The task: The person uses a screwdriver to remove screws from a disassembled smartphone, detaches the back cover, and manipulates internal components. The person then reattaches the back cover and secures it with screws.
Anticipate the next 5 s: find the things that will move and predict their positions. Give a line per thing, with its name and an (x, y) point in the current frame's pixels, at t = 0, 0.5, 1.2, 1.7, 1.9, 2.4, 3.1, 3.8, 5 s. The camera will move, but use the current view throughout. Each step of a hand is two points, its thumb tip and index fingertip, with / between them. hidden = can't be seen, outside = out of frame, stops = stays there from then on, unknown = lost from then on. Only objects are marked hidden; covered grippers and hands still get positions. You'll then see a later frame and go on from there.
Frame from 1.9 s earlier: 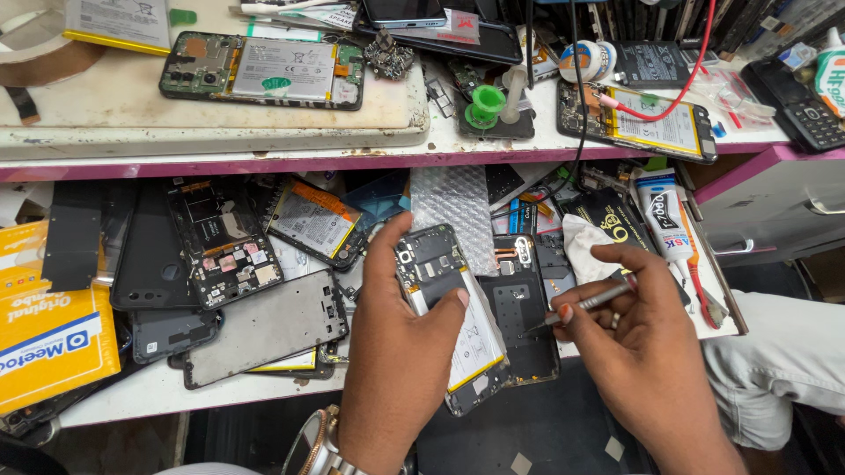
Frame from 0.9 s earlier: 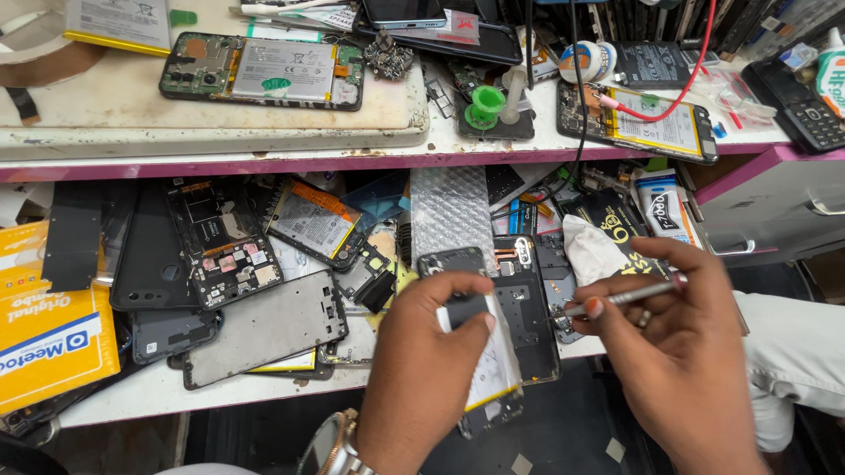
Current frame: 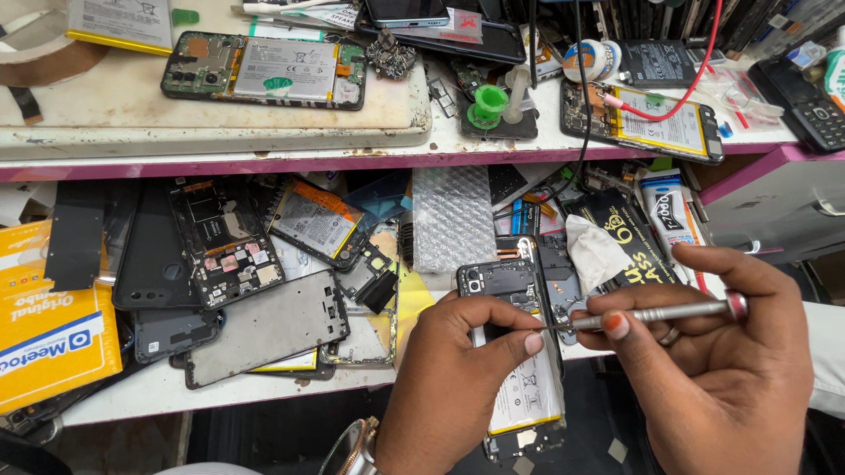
opened smartphone with exposed battery: (512, 362) (518, 364) (526, 371) (532, 386) (533, 387) (525, 388) (530, 394) (528, 394) (459, 320)
silver screwdriver with red cap: (647, 315) (662, 315) (657, 318) (636, 312) (634, 314) (612, 303) (617, 306) (613, 305) (605, 311)
left hand: (541, 340)/(538, 330) (542, 339)/(540, 333) (534, 346)/(490, 238) (532, 366)/(494, 260) (533, 364)/(518, 284) (524, 362)/(510, 287) (527, 368)/(516, 303) (524, 373)/(513, 303) (453, 300)/(421, 235)
right hand: (620, 312)/(687, 256) (630, 311)/(703, 257) (621, 323)/(723, 257) (604, 320)/(692, 260) (590, 316)/(656, 261) (592, 318)/(619, 277) (583, 310)/(611, 287) (582, 307)/(612, 278) (577, 311)/(601, 268)

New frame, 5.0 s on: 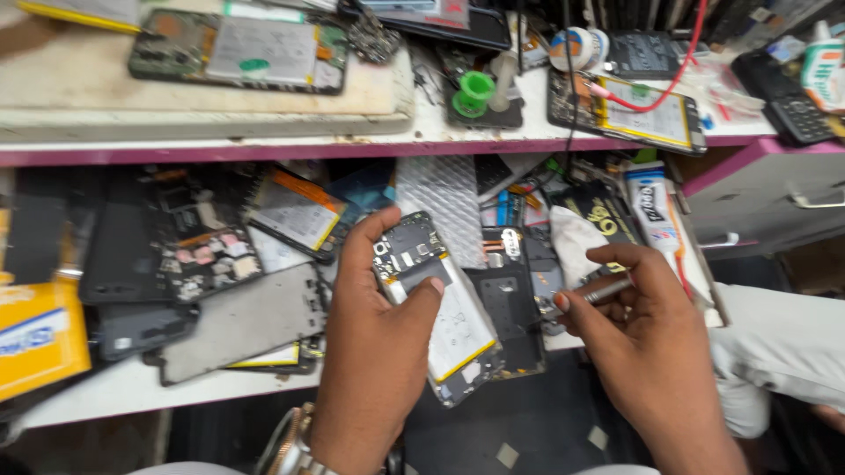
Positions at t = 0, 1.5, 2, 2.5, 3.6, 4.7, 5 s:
opened smartphone with exposed battery: (440, 309) (500, 355) (511, 355) (512, 353) (514, 368) (514, 372) (508, 372)
silver screwdriver with red cap: (589, 298) (653, 309) (660, 309) (645, 304) (655, 299) (650, 292) (648, 295)
left hand: (434, 287)/(401, 218) (529, 328)/(524, 323) (533, 325)/(536, 320) (532, 328)/(535, 305) (509, 344)/(505, 267) (511, 348)/(514, 271) (505, 350)/(510, 275)
right hand: (561, 299)/(586, 255) (628, 297)/(688, 260) (637, 291)/(698, 255) (616, 313)/(696, 242) (628, 298)/(750, 238) (605, 292)/(679, 239) (610, 289)/(651, 267)

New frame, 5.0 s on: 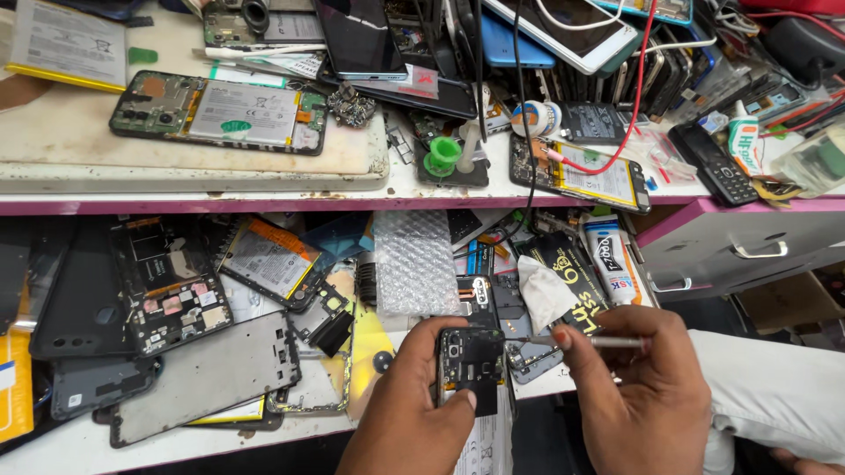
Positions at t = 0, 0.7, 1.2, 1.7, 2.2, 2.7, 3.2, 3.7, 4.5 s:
opened smartphone with exposed battery: (475, 418) (467, 422) (466, 424) (468, 427) (407, 362) (409, 359) (417, 370) stops
silver screwdriver with red cap: (594, 342) (578, 335) (561, 337) (571, 339) (559, 337) (551, 342) (541, 347) (541, 349) (570, 340)
left hand: (472, 397)/(476, 325) (462, 400)/(465, 329) (464, 398)/(459, 325) (464, 405)/(463, 332) (392, 329)/(345, 253) (406, 328)/(418, 304) (421, 336)/(431, 318) (417, 331)/(423, 312) (417, 339)/(424, 321)
right hand: (562, 337)/(595, 317) (549, 332)/(575, 317) (547, 343)/(568, 313) (545, 334)/(576, 313) (534, 340)/(559, 308) (527, 346)/(549, 312) (516, 347)/(544, 315) (514, 351)/(538, 315) (541, 342)/(563, 301)

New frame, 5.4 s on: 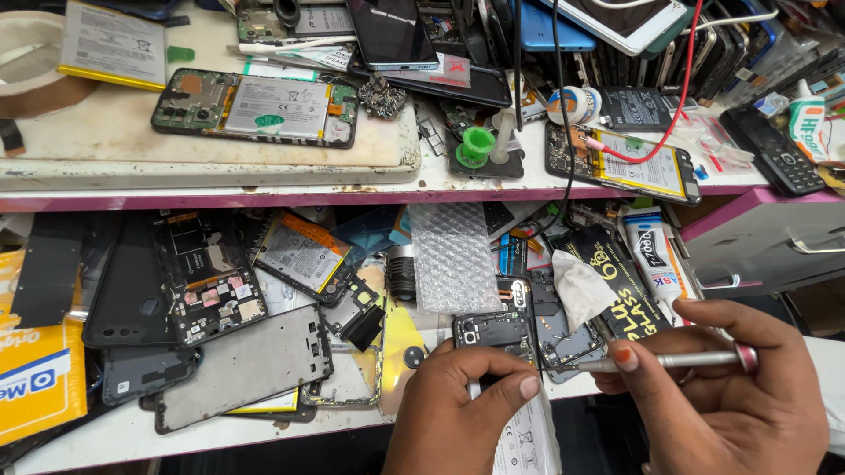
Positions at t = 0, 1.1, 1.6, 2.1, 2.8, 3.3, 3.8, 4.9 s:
opened smartphone with exposed battery: (508, 412) (504, 389) (505, 389) (505, 392) (529, 427) (523, 423) (520, 426) (511, 424)
silver screwdriver with red cap: (656, 362) (648, 365) (659, 371) (639, 363) (615, 382) (590, 379) (588, 367) (578, 363)
left hand: (535, 389)/(527, 371) (538, 388)/(532, 359) (543, 392)/(531, 364) (538, 394)/(525, 365) (524, 409)/(482, 297) (516, 409)/(496, 313) (510, 414)/(491, 322) (509, 400)/(484, 318)
right hand: (633, 346)/(691, 314) (628, 367)/(702, 308) (638, 365)/(714, 309) (614, 372)/(693, 301) (587, 378)/(675, 315) (563, 376)/(601, 342) (564, 367)/(590, 336) (542, 354)/(577, 337)

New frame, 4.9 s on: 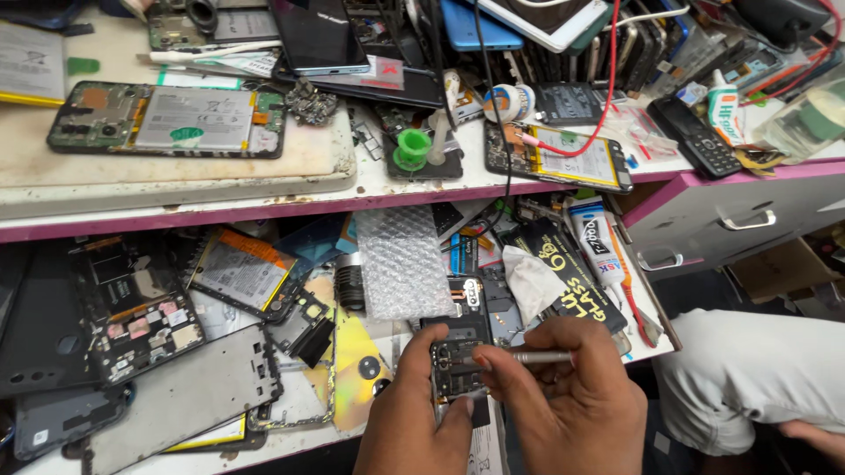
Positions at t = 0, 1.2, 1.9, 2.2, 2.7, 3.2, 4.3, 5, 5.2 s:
opened smartphone with exposed battery: (469, 425) (403, 372) (349, 340) (455, 461) outside outside (429, 388) (355, 341) (349, 340)
silver screwdriver with red cap: (526, 358) (535, 338) (505, 352) (514, 341) (517, 344) (515, 338) (581, 308) (574, 306) (572, 308)
bubble wrap piece: (403, 261) (392, 250) (267, 256) stops
left hand: (465, 402)/(436, 321) (381, 328)/(361, 276) (319, 306)/(279, 263) (461, 452)/(480, 396) outside/(504, 447) outside/(505, 450) (402, 346)/(385, 290) (305, 330)/(279, 295) (297, 331)/(274, 296)
right hand: (491, 353)/(523, 332) (516, 343)/(532, 289) (484, 358)/(496, 297) (492, 346)/(512, 288) (494, 346)/(510, 289) (494, 346)/(510, 287) (571, 303)/(577, 263) (531, 331)/(605, 235) (534, 326)/(625, 237)

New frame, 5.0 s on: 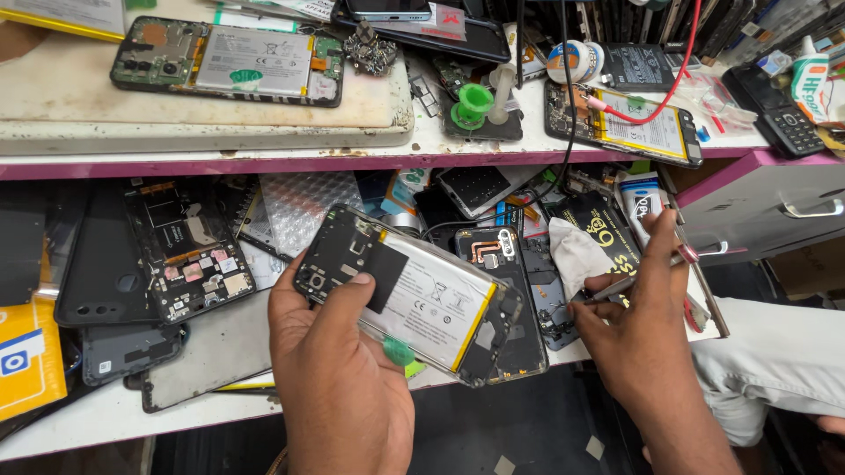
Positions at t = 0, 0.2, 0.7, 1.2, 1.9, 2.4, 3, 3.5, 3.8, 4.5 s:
opened smartphone with exposed battery: (408, 296) (402, 295) (394, 291) (372, 283) (353, 286) (345, 290) (395, 294) (432, 283) (437, 286) (459, 259)
silver screwdriver with red cap: (630, 282) (628, 284) (537, 271) (576, 254) (492, 324) (688, 277) (629, 332) (606, 395) (606, 412) (602, 353)
blue phone back cover with black inside: (508, 297) (508, 297) (508, 297) (508, 297) (497, 303) (571, 263) (573, 232) (432, 344) (430, 350) (460, 306)
left hand: (360, 280)/(331, 242) (352, 280)/(326, 243) (352, 282)/(317, 242) (353, 285)/(332, 253) (330, 281)/(314, 251) (322, 280)/(301, 240) (309, 265)/(371, 232) (246, 279)/(393, 220) (245, 268)/(392, 215) (238, 288)/(395, 212)
right hand: (577, 304)/(676, 208) (581, 299)/(702, 212) (514, 305)/(512, 284) (538, 298)/(550, 292) (496, 406)/(497, 355) (623, 313)/(643, 304) (653, 283)/(655, 283) (527, 395)/(535, 401) (509, 399)/(514, 403) (547, 377)/(572, 337)

